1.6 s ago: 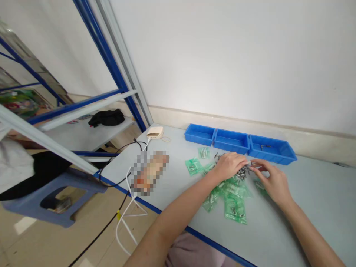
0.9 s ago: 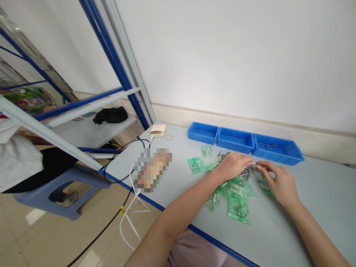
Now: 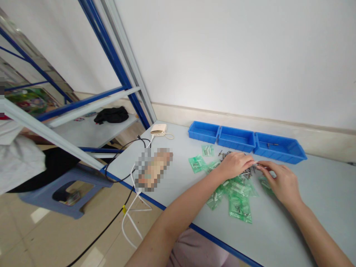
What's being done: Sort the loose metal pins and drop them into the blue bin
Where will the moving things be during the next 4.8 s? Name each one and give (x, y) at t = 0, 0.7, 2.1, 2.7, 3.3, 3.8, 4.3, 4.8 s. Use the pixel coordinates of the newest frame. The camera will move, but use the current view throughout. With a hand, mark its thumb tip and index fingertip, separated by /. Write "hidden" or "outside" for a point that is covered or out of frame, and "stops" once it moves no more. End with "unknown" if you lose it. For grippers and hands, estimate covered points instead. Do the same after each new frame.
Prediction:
thin metal pin: (256, 164) (255, 166) (254, 166) (254, 166) (253, 165) (253, 166) (252, 162) (246, 164)
left hand: (255, 163)/(251, 163) (246, 151)/(240, 152) (245, 171)/(248, 166) (248, 166)/(246, 164) (252, 165)/(247, 165) (252, 166)/(248, 166) (246, 160)/(241, 162) (234, 154)/(240, 150)
right hand: (258, 169)/(257, 165) (259, 169)/(257, 166) (256, 167)/(258, 179) (254, 168)/(253, 174) (253, 170)/(252, 166) (253, 170)/(252, 165) (254, 165)/(250, 168) (248, 167)/(246, 165)

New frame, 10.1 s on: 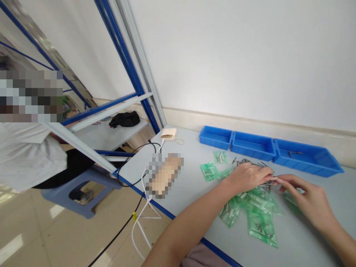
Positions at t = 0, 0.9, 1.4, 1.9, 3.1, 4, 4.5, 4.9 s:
thin metal pin: (275, 177) (311, 150) (298, 153) stops
left hand: (275, 180)/(267, 175) (275, 181)/(265, 173) (267, 182)/(264, 176) (265, 180)/(260, 178) (266, 178)/(263, 177) (261, 173)/(260, 173) stops
right hand: (278, 183)/(275, 182) (318, 148)/(316, 151) (272, 187)/(270, 181) (274, 185)/(272, 186) (277, 183)/(273, 175) (280, 174)/(274, 169) (278, 174)/(275, 175) (277, 174)/(274, 176)

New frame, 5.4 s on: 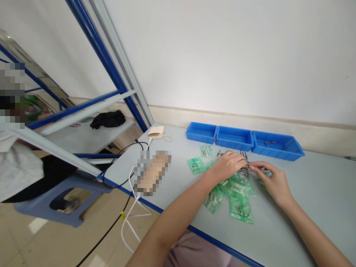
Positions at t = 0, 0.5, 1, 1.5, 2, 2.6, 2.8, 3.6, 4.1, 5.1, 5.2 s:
thin metal pin: (249, 164) (250, 165) (251, 165) (252, 166) (254, 166) (253, 166) (251, 165) (252, 166) (253, 165) (255, 163) (264, 155)
right hand: (252, 167)/(250, 166) (254, 168)/(252, 166) (254, 171)/(251, 167) (255, 169)/(252, 167) (255, 170)/(253, 168) (256, 170)/(252, 169) (254, 171)/(251, 166) (255, 171)/(252, 168) (254, 169)/(254, 163) (258, 166)/(257, 165) (266, 156)/(265, 156)

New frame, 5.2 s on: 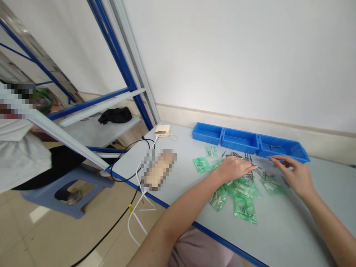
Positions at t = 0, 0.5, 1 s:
left hand: (257, 169)/(245, 169) (255, 166)/(246, 167) (177, 154)/(180, 152)
right hand: (271, 158)/(270, 159) (276, 153)/(274, 149) (251, 173)/(248, 167)

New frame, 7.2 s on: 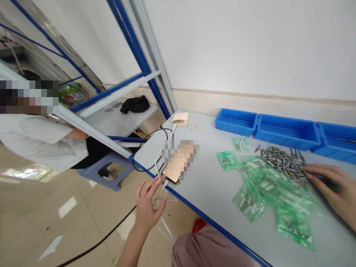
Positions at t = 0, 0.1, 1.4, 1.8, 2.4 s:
left hand: (163, 195)/(160, 180) (162, 195)/(162, 179) (163, 196)/(165, 182) (164, 197)/(166, 184) (183, 185)/(181, 167)
right hand: (309, 177)/(301, 171) (311, 177)/(303, 170) (319, 175)/(310, 167) (322, 176)/(315, 174) (322, 175)/(314, 173)

